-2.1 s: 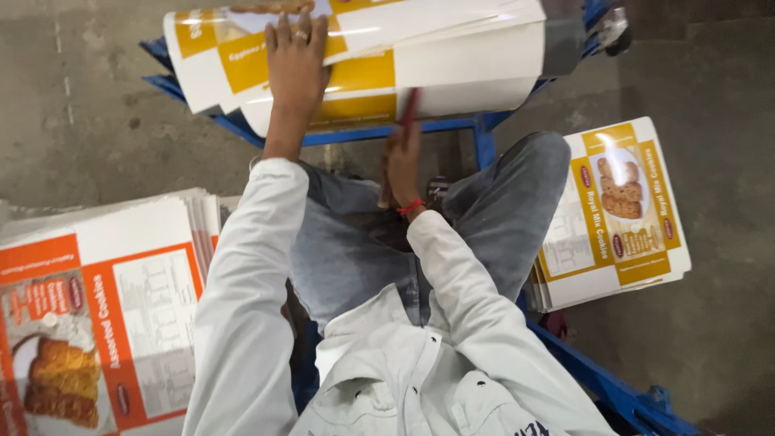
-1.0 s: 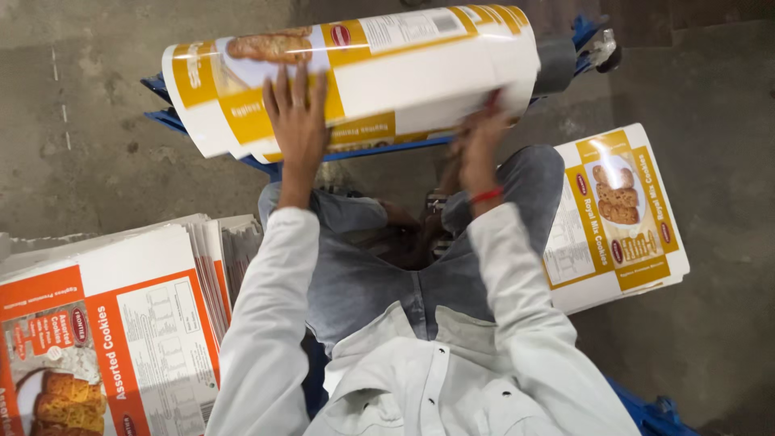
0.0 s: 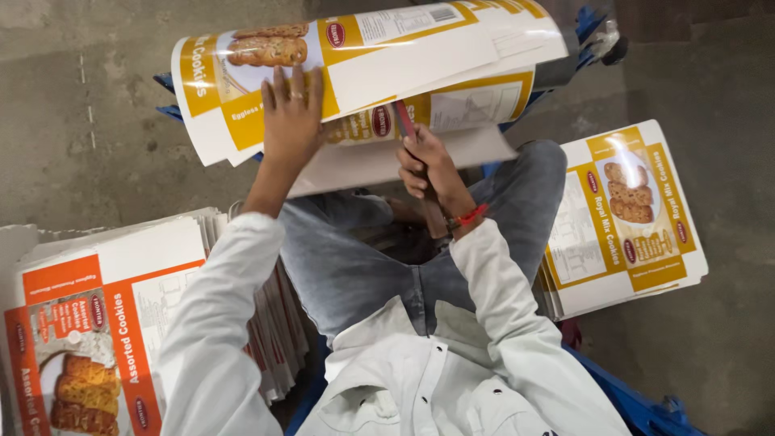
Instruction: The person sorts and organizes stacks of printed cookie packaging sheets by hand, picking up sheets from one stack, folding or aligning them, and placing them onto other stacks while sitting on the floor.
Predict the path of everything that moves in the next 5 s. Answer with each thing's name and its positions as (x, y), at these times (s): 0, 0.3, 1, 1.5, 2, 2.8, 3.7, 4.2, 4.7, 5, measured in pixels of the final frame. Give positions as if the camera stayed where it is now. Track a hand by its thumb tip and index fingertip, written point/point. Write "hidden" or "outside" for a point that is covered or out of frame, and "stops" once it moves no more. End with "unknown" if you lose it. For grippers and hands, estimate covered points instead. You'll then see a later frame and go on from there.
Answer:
red-bladed knife with wooden handle: (419, 167) (494, 122) (458, 132) (498, 123) (500, 114) (486, 122) (473, 127) (530, 113) (437, 188) (451, 185)
roll of yellow Royal Mix Cookies sheets: (406, 109) (391, 104) (411, 97) (419, 122) (406, 116) (403, 117) (413, 120) (423, 157) (400, 196) (405, 182)
bunch of yellow Royal Mix Cookies sheets: (361, 63) (350, 41) (352, 38) (364, 60) (354, 46) (348, 45) (358, 49) (362, 71) (360, 90) (363, 74)
left hand: (331, 126)/(313, 72) (320, 59)/(313, 45) (313, 71)/(312, 41) (324, 91)/(326, 61) (315, 63)/(311, 44) (306, 65)/(307, 51) (318, 76)/(321, 53) (318, 100)/(324, 82) (317, 126)/(321, 97) (328, 102)/(328, 84)
right hand: (410, 139)/(411, 144) (492, 113)/(494, 118) (460, 107)/(455, 105) (504, 96)/(497, 105) (499, 97)/(499, 104) (482, 101)/(483, 105) (470, 106)/(470, 109) (529, 99)/(528, 100) (430, 159)/(427, 162) (440, 171)/(440, 176)

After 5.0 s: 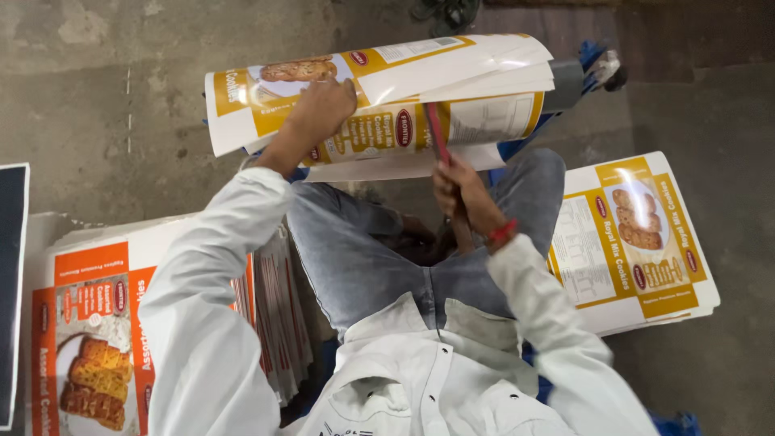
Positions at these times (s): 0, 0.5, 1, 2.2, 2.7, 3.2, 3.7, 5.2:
red-bladed knife with wooden handle: (449, 176) (458, 293) stops
bunch of yellow Royal Mix Cookies sheets: (373, 79) (367, 101) (354, 160) (451, 171) (443, 159) (362, 179) (360, 192) (399, 147)
left hand: (340, 103)/(342, 86) (339, 140)/(343, 114) (358, 256)/(363, 227) (300, 202)/(288, 178) (389, 261)/(384, 226) (256, 246)/(247, 237) (247, 233)/(253, 228) (213, 128)/(218, 110)
right hand: (440, 164)/(440, 170) (541, 172)/(530, 172) (506, 170)/(509, 161) (558, 241)/(571, 222) (514, 207)/(511, 191) (390, 345)/(389, 354) (501, 183)/(509, 168) (554, 104)/(543, 84)

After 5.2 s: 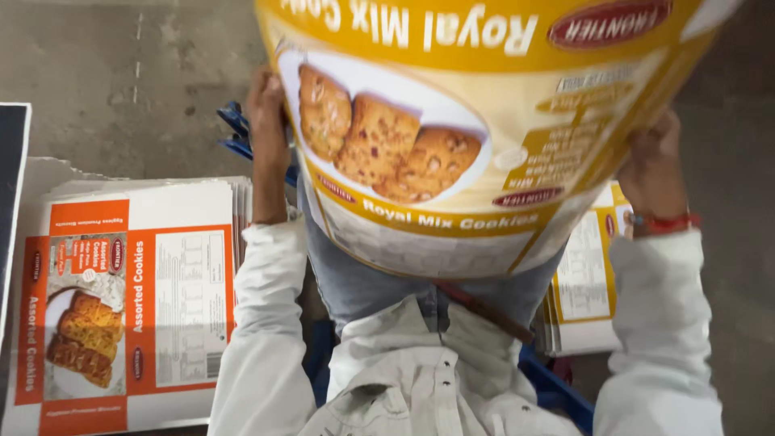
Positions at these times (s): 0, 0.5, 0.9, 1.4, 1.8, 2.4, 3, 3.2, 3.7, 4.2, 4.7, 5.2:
bunch of yellow Royal Mix Cookies sheets: (460, 133) (457, 147) (455, 139) (445, 144) (428, 131) (434, 67) (467, 123) (466, 93) (475, 73) (545, 70) (511, 138) (467, 150)
right hand: (639, 116)/(626, 93) (727, 108)/(696, 67) (648, 154)/(635, 121) (610, 182)/(602, 141) (612, 155)/(603, 133) (553, 188)/(546, 145) (460, 210)/(422, 179) (446, 157)/(440, 112) (508, 1)/outside (565, 153)/(578, 116) (602, 191)/(618, 166) (579, 239)/(586, 224)

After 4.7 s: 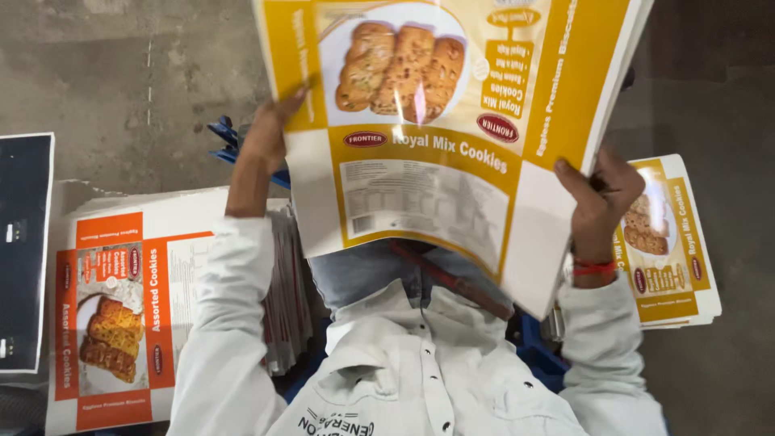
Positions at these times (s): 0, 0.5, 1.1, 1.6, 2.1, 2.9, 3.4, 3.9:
roll of yellow Royal Mix Cookies sheets: (359, 125) (359, 125) (359, 125) (359, 125) (359, 125) (403, 160) (390, 128) (422, 99)
bunch of yellow Royal Mix Cookies sheets: (442, 127) (409, 134) (426, 128) (708, 201) (704, 246) (674, 250) stops
left hand: (296, 95)/(299, 85) (264, 188)/(261, 174) (297, 191)/(288, 192) (617, 149)/(608, 143) (659, 170)/(665, 146) (394, 172)/(363, 151) (353, 113)/(332, 97) (370, 42)/(359, 56)
right hand: (559, 165)/(572, 137) (556, 215)/(562, 198) (536, 235)/(550, 216) (673, 304)/(693, 307) (671, 323)/(680, 333) (657, 255)/(670, 257) (654, 115)/(683, 95) (650, 68)/(661, 70)

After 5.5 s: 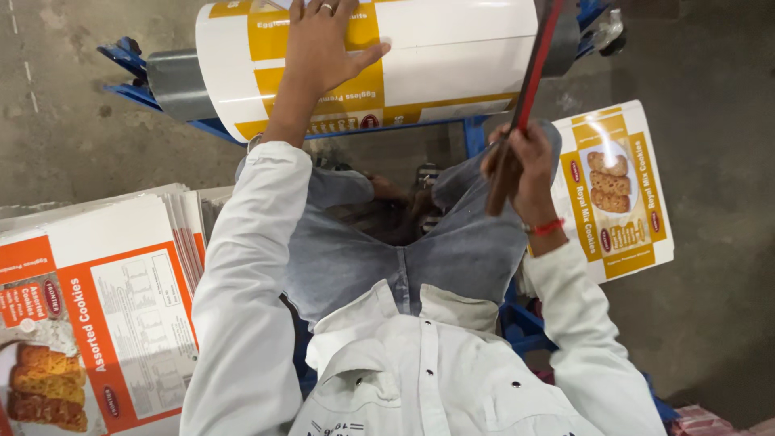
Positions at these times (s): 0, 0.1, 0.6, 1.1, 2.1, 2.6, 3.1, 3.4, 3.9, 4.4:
red-bladed knife with wooden handle: (521, 111) (522, 106) (402, 142) (447, 131) (506, 74) (419, 124) (467, 97) (441, 81) (417, 122) (509, 67)
roll of yellow Royal Mix Cookies sheets: (369, 63) (369, 62) (378, 56) (378, 57) (369, 65) (385, 63) (382, 73) (370, 48) (384, 65) (384, 61)
bunch of yellow Royal Mix Cookies sheets: hidden hidden hidden outside outside (361, 7) (355, 18) outside (355, 12) (344, 8)
left hand: (385, 46)/(354, 1) (385, 47)/(354, 3) (409, 78)/(359, 11) outside (329, 19)/outside (330, 50)/(336, 0) (338, 54)/(335, 6) (320, 12)/outside (348, 64)/(340, 5) (331, 37)/outside
right hand: (518, 131)/(509, 129) (528, 107)/(513, 117) (403, 112)/(401, 116) (442, 128)/(441, 130) (506, 63)/(503, 70) (413, 94)/(415, 103) (470, 63)/(471, 69) (445, 75)/(442, 82) (421, 82)/(421, 92) (505, 54)/(502, 59)

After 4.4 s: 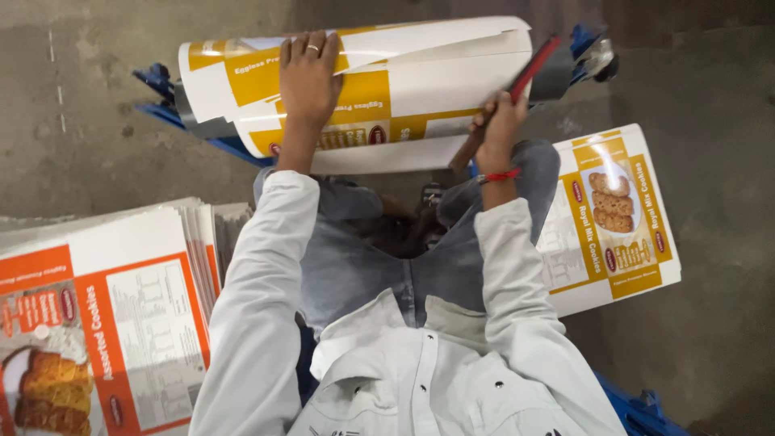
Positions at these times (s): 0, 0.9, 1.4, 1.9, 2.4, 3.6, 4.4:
red-bladed knife with wooden handle: (505, 103) (356, 175) (427, 161) (507, 107) (442, 129) (432, 284) (432, 284)
roll of yellow Royal Mix Cookies sheets: (387, 97) (392, 89) (385, 102) (382, 99) (375, 92) (393, 102) (404, 118)
bunch of yellow Royal Mix Cookies sheets: (351, 51) (365, 45) (371, 54) (353, 49) (340, 42) (371, 44) (384, 61)
left hand: (339, 76)/(332, 36) (351, 70)/(343, 34) (344, 84)/(338, 45) (339, 69)/(333, 39) (361, 47)/(333, 32) (378, 60)/(348, 56) (348, 91)/(355, 62)
right hand: (501, 91)/(498, 95) (347, 153)/(348, 154) (430, 146)/(422, 152) (505, 93)/(503, 98) (439, 120)/(439, 126) (413, 47)/(402, 54) (448, 101)/(447, 109)

